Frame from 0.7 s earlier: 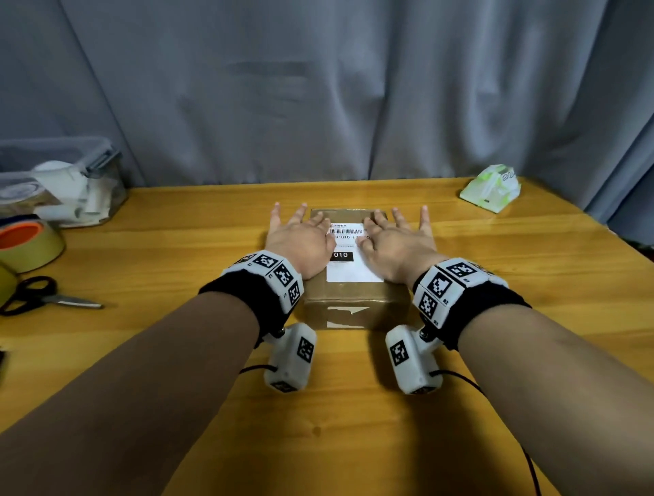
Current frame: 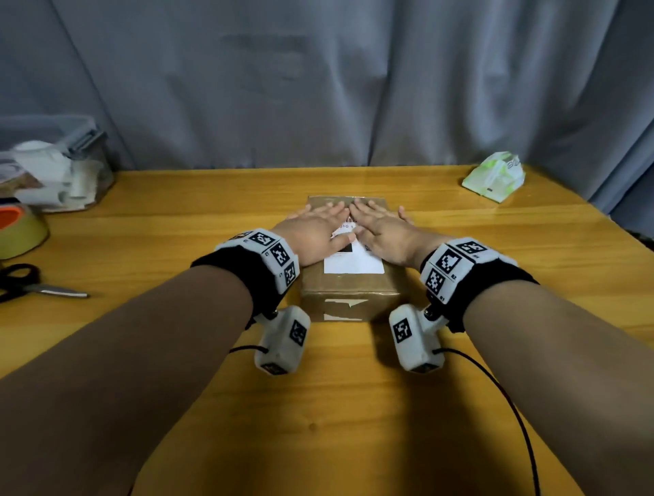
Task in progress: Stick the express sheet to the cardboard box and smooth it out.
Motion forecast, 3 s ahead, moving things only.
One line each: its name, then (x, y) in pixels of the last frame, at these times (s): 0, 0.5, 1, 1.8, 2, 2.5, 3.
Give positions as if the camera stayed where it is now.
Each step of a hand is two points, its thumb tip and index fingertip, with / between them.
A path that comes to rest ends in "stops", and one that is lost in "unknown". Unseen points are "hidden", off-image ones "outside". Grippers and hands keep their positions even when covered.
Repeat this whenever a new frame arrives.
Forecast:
left hand: (353, 233)/(347, 206) (352, 252)/(325, 214) (336, 245)/(328, 227) (340, 262)/(338, 234) (332, 261)/(338, 233) (363, 257)/(340, 212) (343, 224)/(319, 197)
right hand: (356, 228)/(350, 204) (375, 248)/(375, 236) (355, 236)/(351, 224) (362, 266)/(357, 235) (382, 264)/(377, 229) (359, 241)/(352, 217) (346, 220)/(350, 199)

